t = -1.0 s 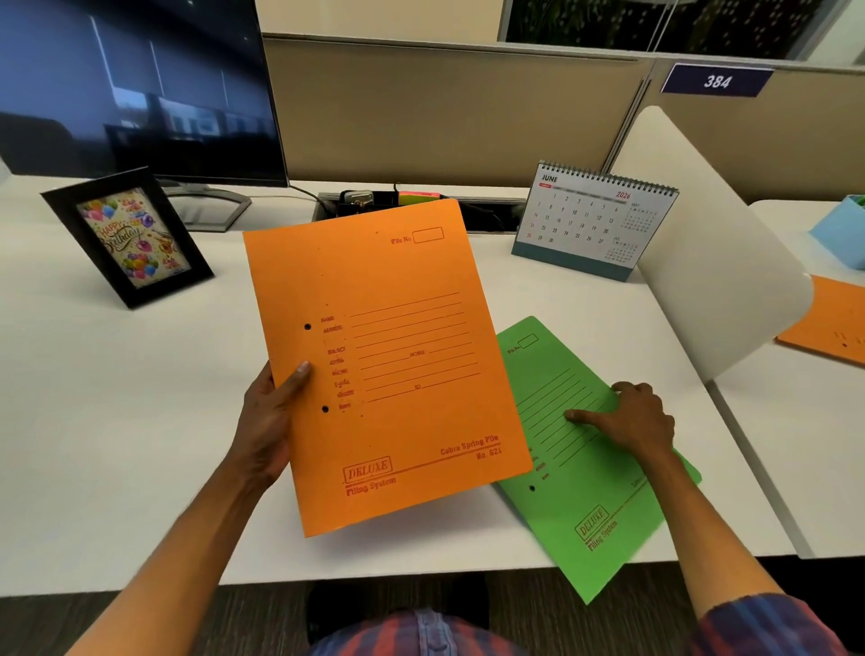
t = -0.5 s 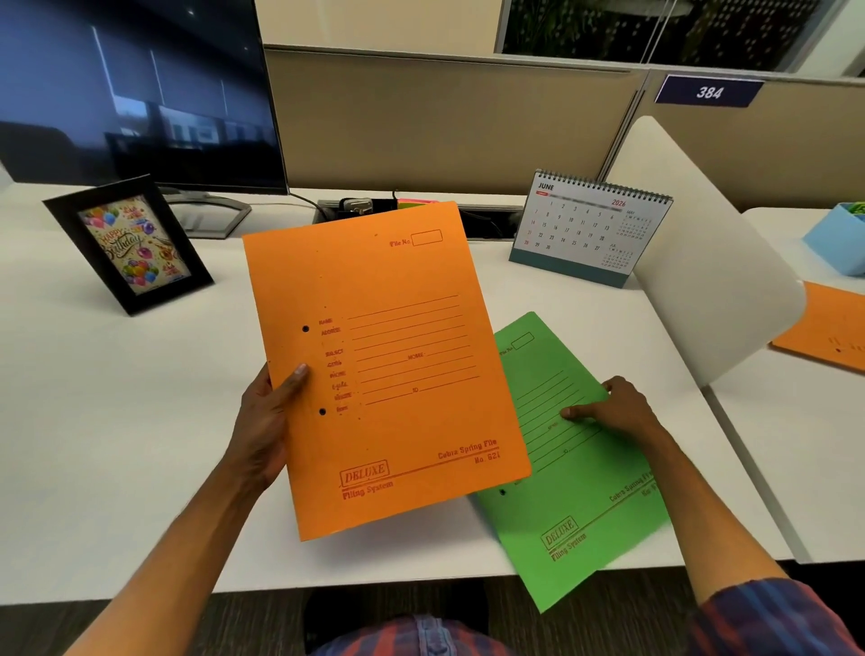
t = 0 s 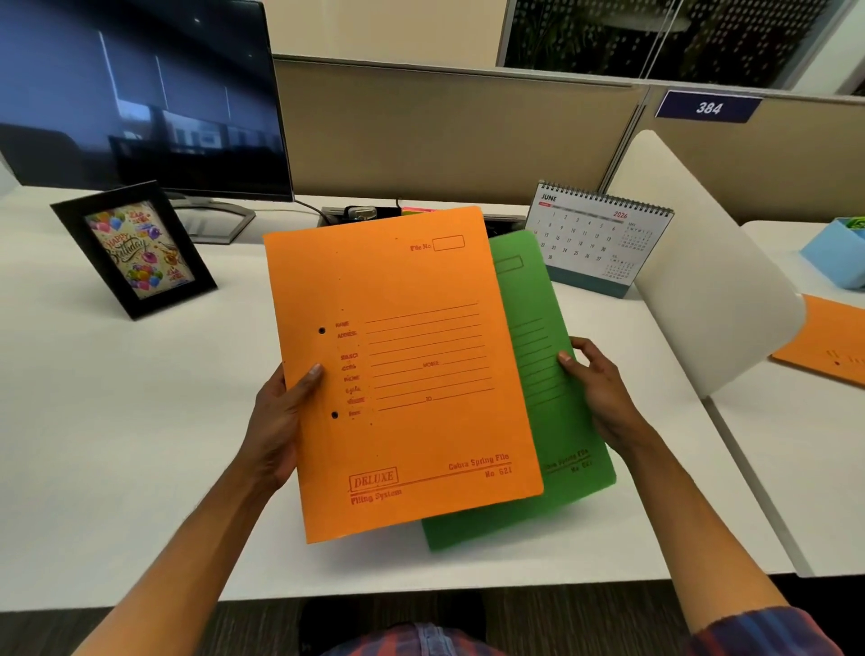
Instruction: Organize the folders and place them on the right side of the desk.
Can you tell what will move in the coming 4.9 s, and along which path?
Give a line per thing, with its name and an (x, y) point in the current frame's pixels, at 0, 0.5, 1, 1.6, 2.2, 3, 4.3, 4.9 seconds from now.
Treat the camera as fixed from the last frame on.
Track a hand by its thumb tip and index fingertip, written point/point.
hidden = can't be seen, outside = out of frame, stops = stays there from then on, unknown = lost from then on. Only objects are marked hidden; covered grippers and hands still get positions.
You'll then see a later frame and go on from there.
orange folder: (403, 371) (423, 340) (416, 293) (432, 313) (435, 307) (481, 318) (579, 390) (610, 385)
green folder: (545, 392) (535, 271) (488, 235) (431, 192) (427, 189) hidden hidden hidden
left hand: (315, 364)/(319, 347) (338, 335)/(327, 315) (334, 303)/(325, 275) (360, 313)/(344, 281) (362, 318)/(358, 292) (395, 315)/(394, 292) (513, 422)/(521, 417) (554, 417)/(558, 407)
right hand: (562, 355)/(552, 347) (542, 321)/(517, 317) (494, 307)/(502, 280) (499, 312)/(509, 289) (501, 328)/(501, 311) (555, 327)/(564, 318) (626, 401)/(647, 398) (665, 401)/(664, 391)

